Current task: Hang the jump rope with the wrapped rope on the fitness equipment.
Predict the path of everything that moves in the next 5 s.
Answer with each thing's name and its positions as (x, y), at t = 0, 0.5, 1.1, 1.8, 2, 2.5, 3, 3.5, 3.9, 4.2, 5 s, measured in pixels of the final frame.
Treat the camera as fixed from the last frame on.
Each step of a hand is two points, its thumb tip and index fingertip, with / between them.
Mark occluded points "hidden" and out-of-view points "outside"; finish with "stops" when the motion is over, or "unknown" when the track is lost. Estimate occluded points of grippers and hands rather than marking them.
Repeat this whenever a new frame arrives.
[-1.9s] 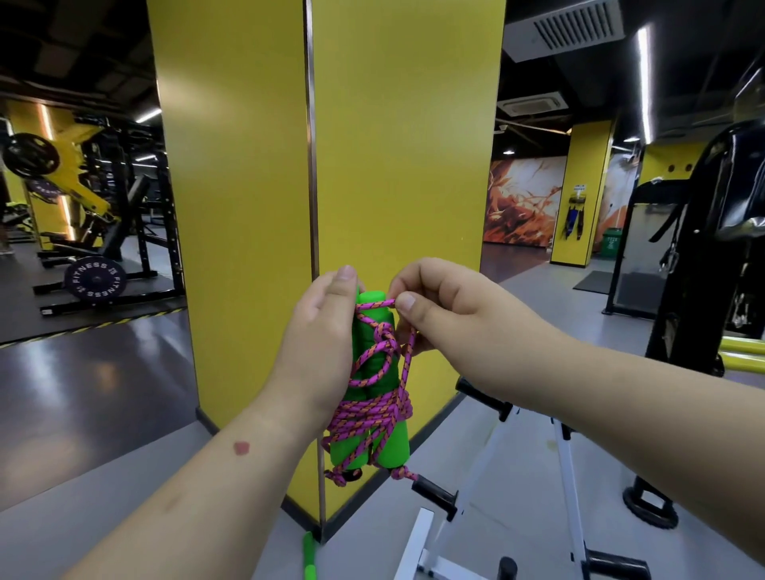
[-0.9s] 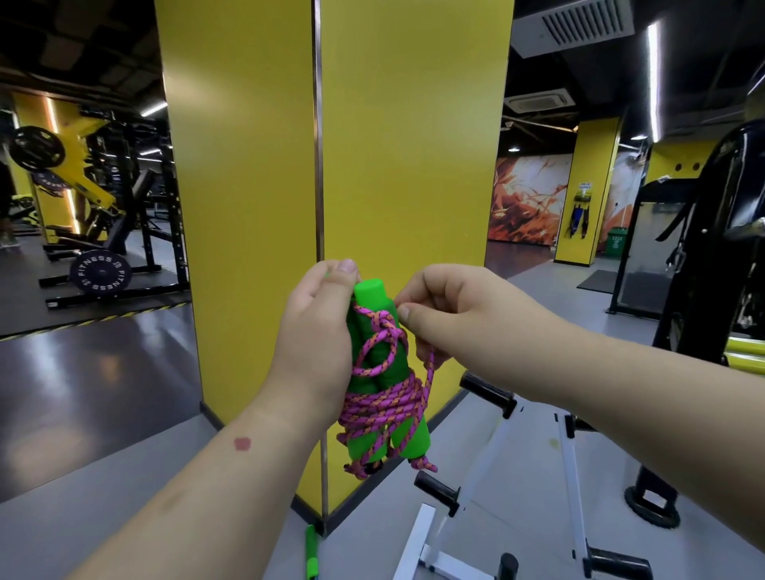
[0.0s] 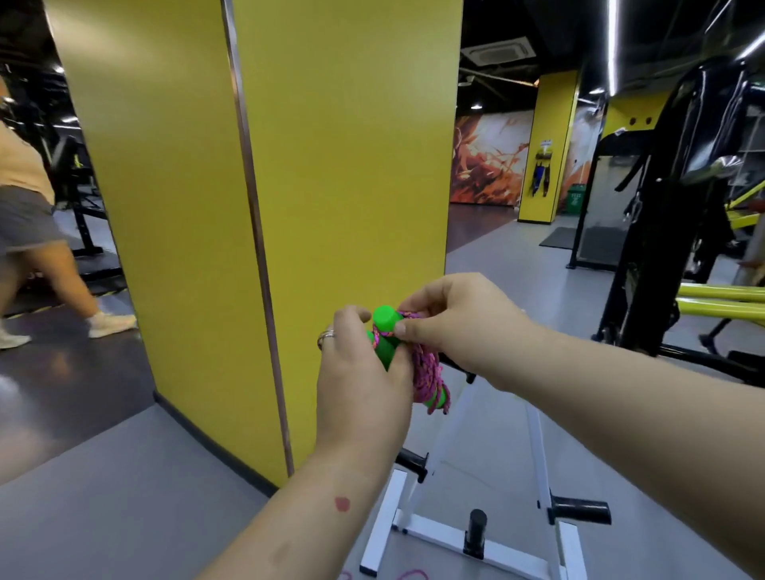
pink jump rope with green handles: (416, 362) (437, 384) (432, 377) (421, 363) (421, 361) (436, 370) (451, 379) (469, 382) (465, 379) (466, 375) (467, 364)
left hand: (404, 336)/(377, 310) (430, 366)/(419, 364) (430, 353)/(416, 349) (413, 332)/(420, 345) (412, 331)/(417, 344) unknown
right hand: (392, 325)/(399, 317) (420, 366)/(423, 353) (426, 351)/(424, 345) (422, 333)/(424, 329) (428, 331)/(427, 326) unknown

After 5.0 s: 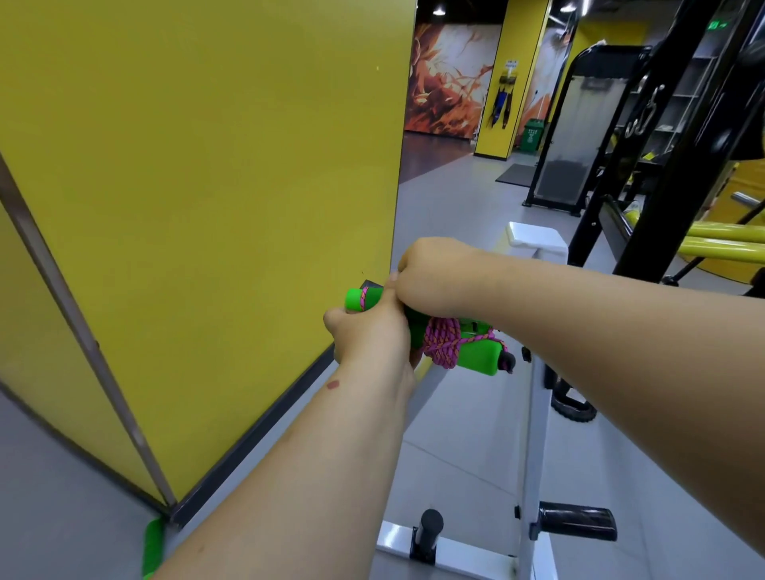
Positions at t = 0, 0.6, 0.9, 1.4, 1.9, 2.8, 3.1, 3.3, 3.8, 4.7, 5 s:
pink jump rope with green handles: (440, 337) (405, 310) (414, 293) (424, 298) (426, 304) (428, 302) (423, 302) (423, 304) (411, 339) (406, 363) (404, 363)
left hand: (402, 276)/(367, 299) (381, 306)/(395, 307) (391, 285)/(410, 307) (448, 298)/(446, 315) (436, 309)/(434, 320) (404, 335)/(415, 339) (421, 323)/(432, 333) (423, 332)/(436, 340) (381, 384)/(399, 365) (388, 353)/(411, 351) (376, 343)/(410, 350)
right hand: (401, 275)/(407, 291) (424, 347)/(413, 294) (446, 288)/(405, 253) (454, 281)/(440, 282) (457, 287)/(429, 280) (472, 250)/(422, 214) (456, 287)/(421, 265) (444, 300)/(432, 283) (455, 297)/(455, 294) (429, 412)/(446, 389) (425, 414)/(444, 384)

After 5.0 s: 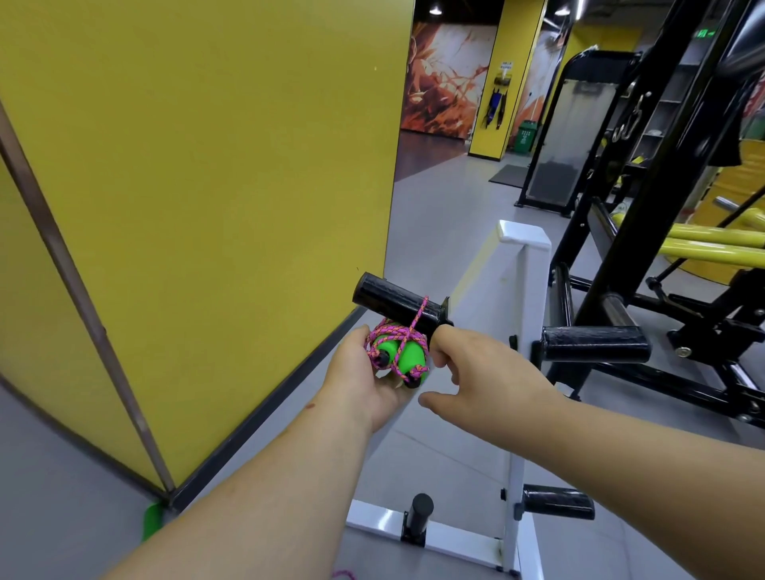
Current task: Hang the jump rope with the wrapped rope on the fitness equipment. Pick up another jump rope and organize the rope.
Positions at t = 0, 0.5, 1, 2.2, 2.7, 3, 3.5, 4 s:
left hand: (374, 330)/(405, 338) (369, 329)/(386, 338) (335, 334)/(332, 342) outside outside outside outside unknown
right hand: (420, 392)/(437, 365) (420, 396)/(442, 366) (389, 383)/(420, 353) outside outside outside outside unknown

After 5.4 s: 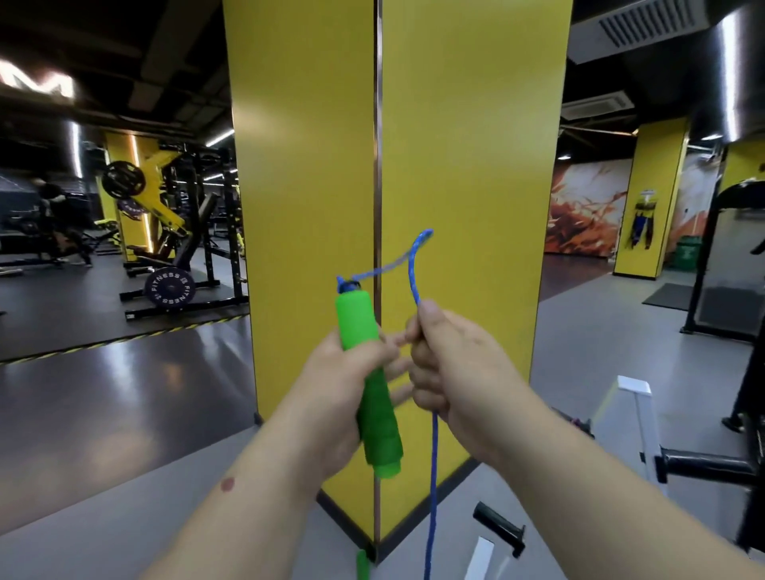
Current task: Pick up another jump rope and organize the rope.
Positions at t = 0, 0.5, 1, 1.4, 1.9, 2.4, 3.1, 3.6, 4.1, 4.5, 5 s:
blue jump rope with green handles: (371, 377) (390, 317) (363, 373) (360, 320) (384, 435) (340, 380) (354, 411) (347, 308) (370, 435) (338, 308) (383, 385)
left hand: (406, 343)/(390, 337) (404, 278)/(393, 275) (388, 325)/(370, 322) (383, 271)/(380, 277) (427, 398)/(407, 376) (380, 337)/(363, 325) (396, 387)/(387, 359) (369, 253)/(369, 254) (394, 425)/(385, 400) (347, 268)/(341, 263) (408, 358)/(388, 335)
right hand: (426, 302)/(414, 337) (421, 375)/(383, 397) (431, 297)/(413, 314) (412, 365)/(386, 368) (405, 254)/(380, 259) (413, 287)/(400, 305) (409, 255)/(397, 259) (380, 381)/(375, 410) (401, 237)/(376, 244) (399, 380)/(383, 412) (415, 247)/(384, 257)

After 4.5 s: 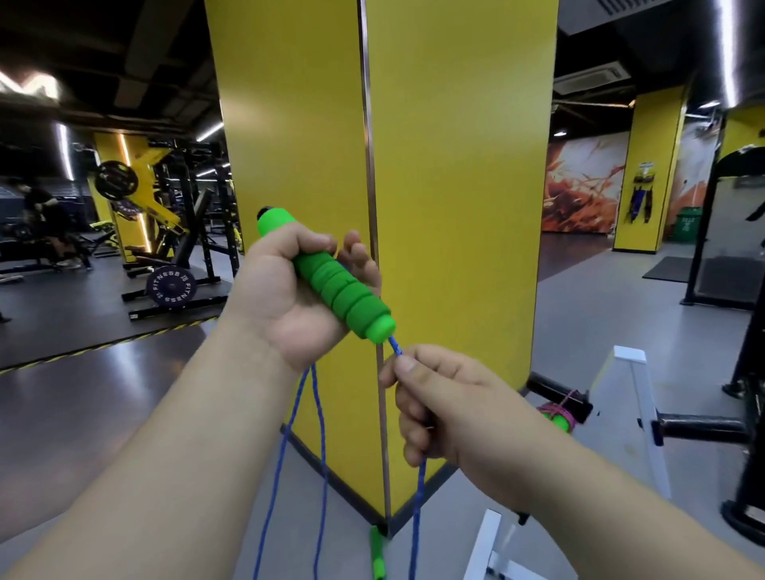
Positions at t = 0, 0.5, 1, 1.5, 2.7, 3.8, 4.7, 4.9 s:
blue jump rope with green handles: (332, 281) (374, 349) (373, 342) (408, 349) (492, 555) outside (437, 486) (434, 473)
left hand: (341, 248)/(335, 243) (402, 327)/(382, 307) (330, 234)/(324, 229) (412, 295)/(444, 279) outside/(538, 543) outside (496, 544)/(509, 511) (496, 526)/(506, 488)
right hand: (396, 352)/(382, 381) (406, 224)/(377, 236) (379, 379)/(342, 363) (402, 250)/(382, 253) (453, 464)/(456, 415) (491, 445)/(458, 444) (475, 442)/(480, 509) (477, 431)/(479, 495)

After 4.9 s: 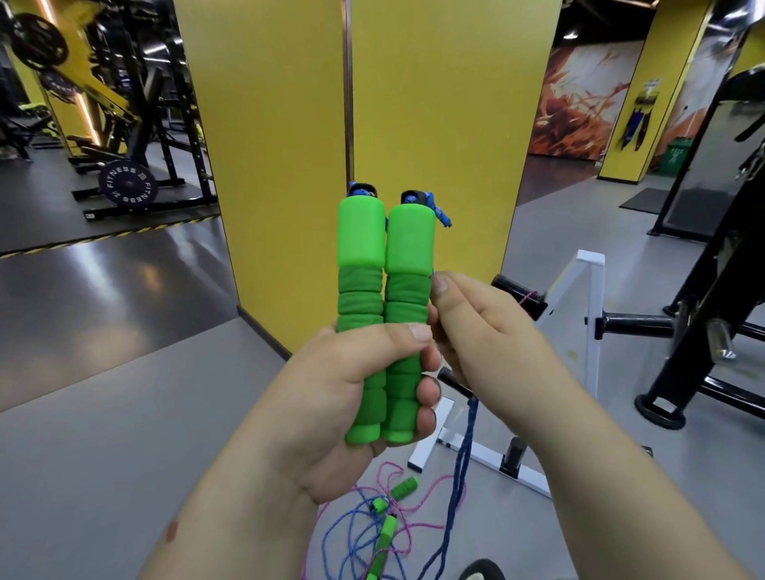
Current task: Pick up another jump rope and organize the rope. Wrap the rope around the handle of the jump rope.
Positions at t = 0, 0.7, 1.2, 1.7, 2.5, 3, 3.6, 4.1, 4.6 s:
blue jump rope with green handles: (386, 309) (433, 356) (375, 236) (392, 300) (358, 244) (384, 223) (394, 303) (360, 200) (408, 270)
left hand: (438, 342)/(452, 319) (370, 371)/(390, 370) (373, 294)/(361, 282) (323, 316)/(352, 309) (298, 278)/(325, 267) (377, 298)/(387, 241) (334, 315)/(371, 300) (340, 224)/(312, 206) (381, 287)/(386, 230)
right hand: (433, 279)/(428, 330) (414, 295)/(408, 288) (389, 281)/(380, 326) (407, 271)/(427, 263) (412, 262)/(434, 273) (415, 265)/(429, 289) (398, 242)/(415, 230) (390, 256)/(395, 297) (403, 186)/(424, 193)

